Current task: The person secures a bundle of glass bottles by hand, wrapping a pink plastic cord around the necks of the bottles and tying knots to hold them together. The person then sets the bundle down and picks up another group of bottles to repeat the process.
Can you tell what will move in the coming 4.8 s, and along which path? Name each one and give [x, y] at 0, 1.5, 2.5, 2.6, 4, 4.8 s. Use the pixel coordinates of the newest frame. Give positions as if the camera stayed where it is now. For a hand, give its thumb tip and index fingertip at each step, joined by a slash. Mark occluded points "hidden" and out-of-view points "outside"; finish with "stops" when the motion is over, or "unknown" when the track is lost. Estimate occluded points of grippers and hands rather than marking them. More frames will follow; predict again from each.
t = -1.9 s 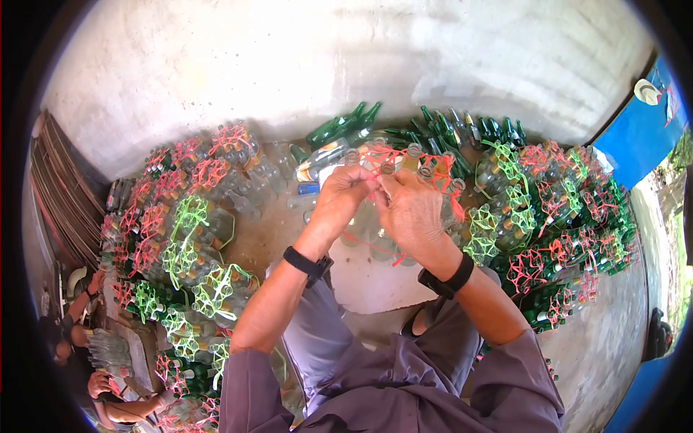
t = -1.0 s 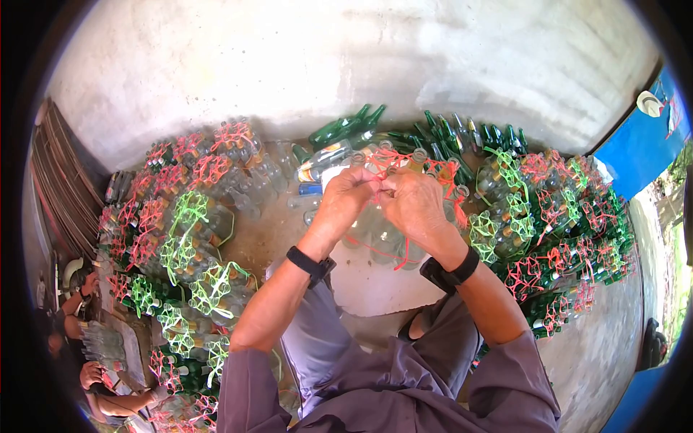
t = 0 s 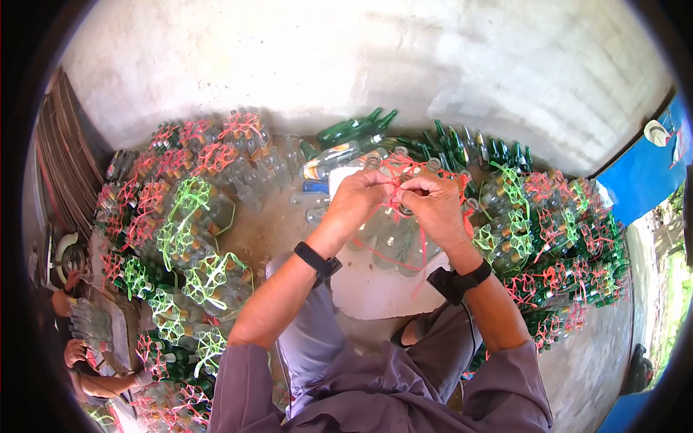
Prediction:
left hand: [389, 188]/[394, 188] [394, 191]/[396, 189] [392, 189]/[394, 188] [391, 189]/[393, 188] [372, 178]/[378, 155] [366, 221]/[366, 197]
right hand: [400, 195]/[400, 190] [380, 247]/[382, 245] [367, 252]/[374, 259] [368, 255]/[373, 261] [372, 256]/[374, 259] [376, 259]/[373, 252]

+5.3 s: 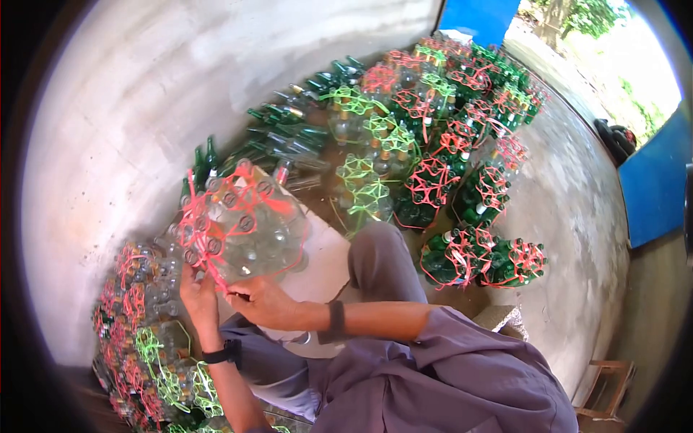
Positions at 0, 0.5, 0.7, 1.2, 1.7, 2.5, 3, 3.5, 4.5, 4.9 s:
left hand: [208, 270]/[199, 254] [210, 270]/[200, 252] [209, 274]/[197, 256] [206, 310]/[202, 300] [221, 323]/[222, 319] [212, 325]/[215, 326] [214, 329]/[215, 331] stops
right hand: [231, 296]/[235, 296] [278, 302]/[269, 275] [305, 313]/[295, 296] [338, 319]/[332, 305] [375, 319]/[369, 307] [362, 294]/[358, 282] [218, 244]/[188, 202] [197, 245]/[189, 200] [197, 244]/[202, 221] [196, 241]/[201, 216]

